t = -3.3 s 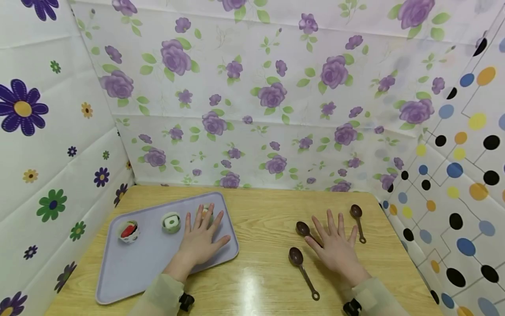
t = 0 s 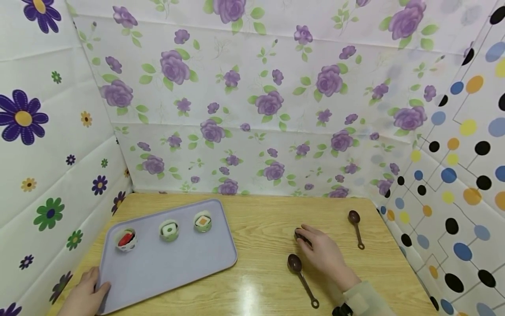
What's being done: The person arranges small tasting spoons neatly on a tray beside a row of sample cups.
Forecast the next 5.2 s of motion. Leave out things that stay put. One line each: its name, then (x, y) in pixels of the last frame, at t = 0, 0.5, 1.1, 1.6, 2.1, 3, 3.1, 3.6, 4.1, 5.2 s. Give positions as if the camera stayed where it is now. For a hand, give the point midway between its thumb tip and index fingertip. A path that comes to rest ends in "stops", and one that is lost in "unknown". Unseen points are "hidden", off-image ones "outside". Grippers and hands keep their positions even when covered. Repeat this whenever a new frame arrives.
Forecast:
lavender plastic tray: (168, 255) (175, 252) (181, 249) (197, 242) (210, 236) (213, 235) stops
right hand: (292, 233) (291, 231) (291, 231) (293, 231) (299, 231) (320, 225) (326, 223) (352, 222) (359, 225) (350, 230)

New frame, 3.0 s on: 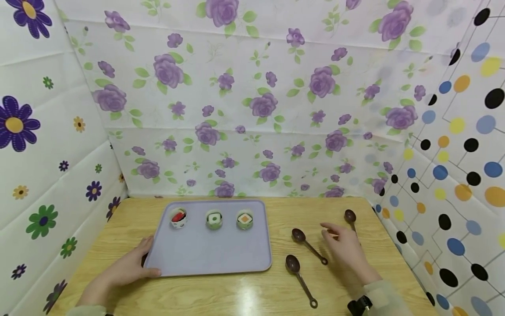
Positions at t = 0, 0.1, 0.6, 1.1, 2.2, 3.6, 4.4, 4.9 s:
small brown measuring spoon: (352, 224) (352, 224) (352, 224) (352, 224) (353, 225) (356, 225) (353, 220) (332, 214)
right hand: (316, 225) (322, 223) (348, 221) (355, 223) (347, 229) (349, 229) (347, 223) (326, 219)

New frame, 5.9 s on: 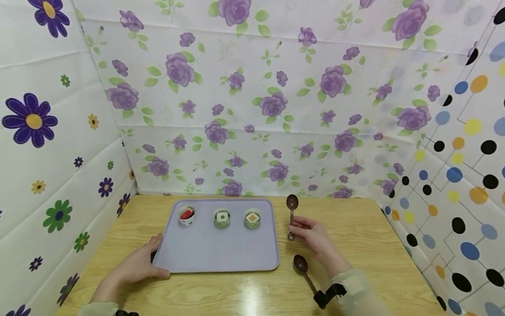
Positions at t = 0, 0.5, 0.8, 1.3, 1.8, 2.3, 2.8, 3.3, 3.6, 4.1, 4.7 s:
small brown measuring spoon: (292, 213) (265, 216) (246, 221) (220, 227) (211, 226) (206, 221) stops
right hand: (287, 220) (260, 224) (242, 228) (218, 235) (208, 234) (203, 229) stops

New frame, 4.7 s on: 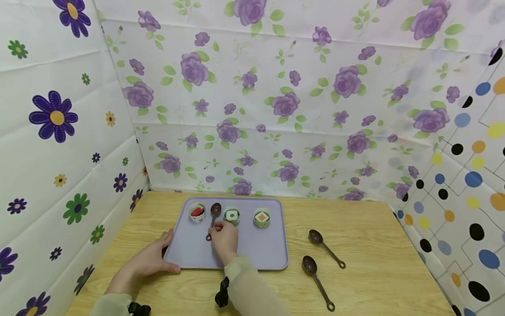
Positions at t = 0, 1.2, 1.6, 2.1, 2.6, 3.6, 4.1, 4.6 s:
right hand: (210, 224) (253, 228) (293, 229) (324, 235) (329, 244) (325, 247) stops

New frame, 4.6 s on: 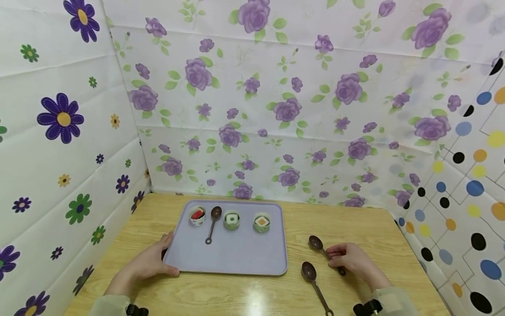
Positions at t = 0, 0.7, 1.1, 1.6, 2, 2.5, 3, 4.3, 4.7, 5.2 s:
medium brown measuring spoon: (325, 253) (325, 253) (325, 253) (326, 252) (327, 252) (327, 250) (332, 245) (301, 232) (287, 232) (273, 236)
right hand: (322, 254) (323, 254) (323, 254) (323, 253) (323, 252) (323, 251) (325, 246) (296, 235) (282, 236) (268, 241)

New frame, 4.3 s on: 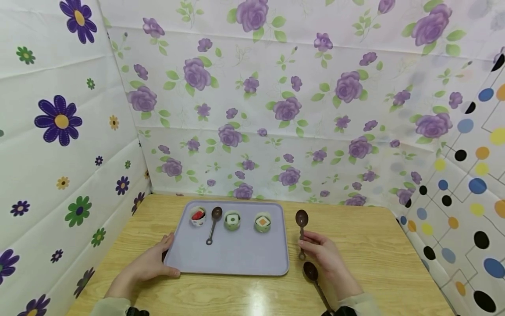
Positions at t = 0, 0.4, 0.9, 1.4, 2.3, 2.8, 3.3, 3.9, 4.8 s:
medium brown measuring spoon: (302, 232) (288, 232) (274, 237) (259, 240) (246, 228) (245, 225) stops
right hand: (297, 235) (283, 236) (269, 241) (255, 244) (242, 230) (241, 227) stops

